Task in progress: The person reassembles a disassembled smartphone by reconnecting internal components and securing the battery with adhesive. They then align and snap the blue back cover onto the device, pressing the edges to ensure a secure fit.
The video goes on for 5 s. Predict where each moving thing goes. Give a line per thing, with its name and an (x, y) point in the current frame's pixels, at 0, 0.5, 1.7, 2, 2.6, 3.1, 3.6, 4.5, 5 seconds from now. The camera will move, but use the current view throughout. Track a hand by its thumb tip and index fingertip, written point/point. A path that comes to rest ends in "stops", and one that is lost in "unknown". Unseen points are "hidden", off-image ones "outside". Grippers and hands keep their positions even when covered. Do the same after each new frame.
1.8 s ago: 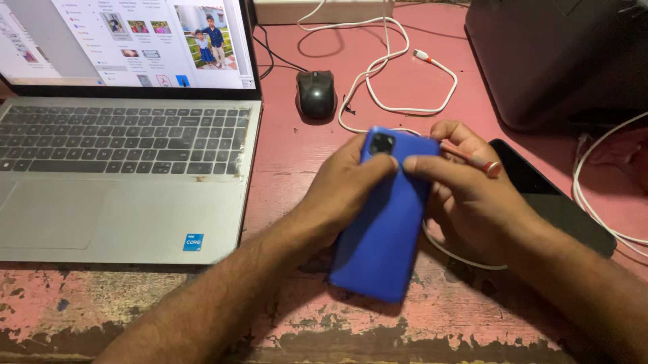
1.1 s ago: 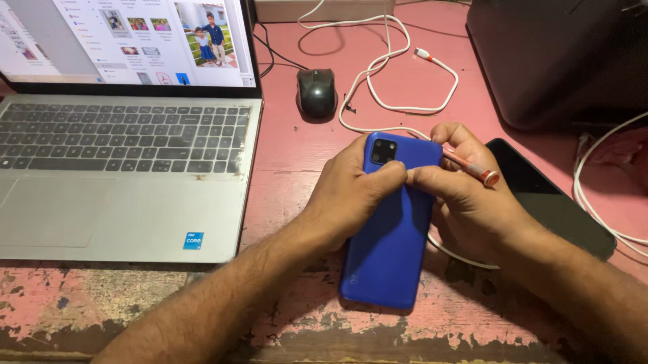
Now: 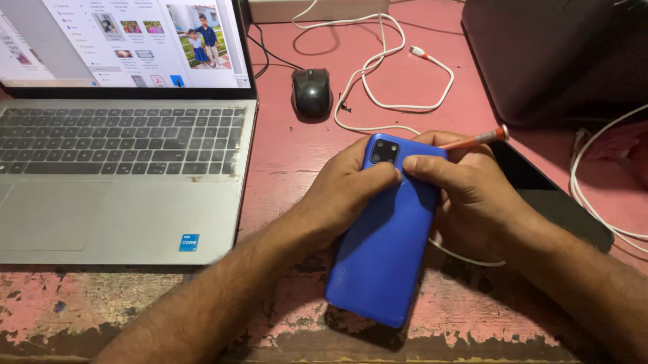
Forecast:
blue smartphone: (387, 227) (382, 233) (350, 185) (308, 138) (294, 135) (355, 171) (362, 178) (354, 189) (358, 195)
small orange screwdriver: (462, 144) (446, 141) (508, 103) (495, 69) (448, 134) (440, 141) stops
left hand: (394, 173)/(408, 156) (385, 172)/(406, 173) (365, 131)/(363, 126) (312, 86)/(305, 79) (289, 85)/(283, 78) (341, 124)/(338, 118) (347, 131)/(349, 118) (354, 142)/(353, 110) (359, 146)/(364, 121)
right hand: (411, 162)/(409, 159) (410, 159)/(401, 162) (465, 110)/(453, 96) (464, 95)/(468, 115) (437, 143)/(456, 136) (439, 128)/(448, 125) (429, 133)/(431, 130) stops

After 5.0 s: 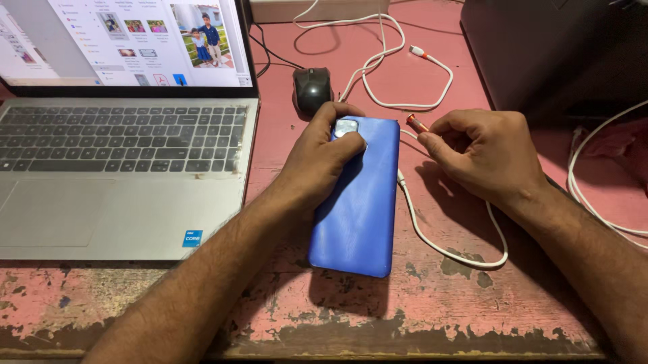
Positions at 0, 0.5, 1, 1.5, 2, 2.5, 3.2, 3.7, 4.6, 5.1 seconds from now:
blue smartphone: (357, 193) (361, 209) (366, 233) (365, 222) (365, 225) (373, 229) (376, 231) (374, 233) (378, 233) (388, 200)
left hand: (358, 144)/(363, 119) (370, 153)/(371, 131) (387, 178)/(381, 159) (385, 173)/(374, 145) (386, 172)/(370, 150) (386, 171)/(374, 147) (387, 170)/(379, 154) (391, 182)/(378, 152) (392, 183)/(382, 154) (381, 149)/(360, 126)
right hand: (427, 133)/(429, 128) (401, 162)/(390, 132) (395, 178)/(389, 175) (400, 164)/(380, 158) (402, 165)/(378, 161) (402, 180)/(378, 165) (403, 176)/(390, 171) (410, 175)/(392, 172) (406, 184)/(392, 171) (411, 157)/(394, 146)

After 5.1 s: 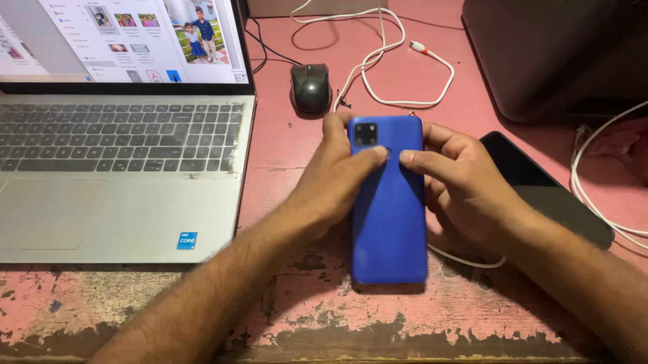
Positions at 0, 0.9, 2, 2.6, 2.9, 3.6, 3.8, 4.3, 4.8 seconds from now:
blue smartphone: (388, 198) (396, 212) (380, 145) (385, 147) (386, 146) (388, 136) (394, 135) (402, 141) (378, 121)
left hand: (380, 147)/(359, 123) (389, 155)/(365, 131) (341, 129)/(337, 87) (338, 113)/(355, 105) (343, 116)/(355, 106) (376, 143)/(339, 43) (388, 141)/(346, 50) (365, 119)/(368, 59) (334, 91)/(323, 71)
right hand: (410, 155)/(394, 143) (403, 156)/(386, 152) (411, 153)/(401, 130) (418, 149)/(405, 129) (418, 148)/(407, 128) (423, 135)/(392, 150) (439, 146)/(380, 173) (443, 121)/(356, 145) (402, 159)/(384, 132)

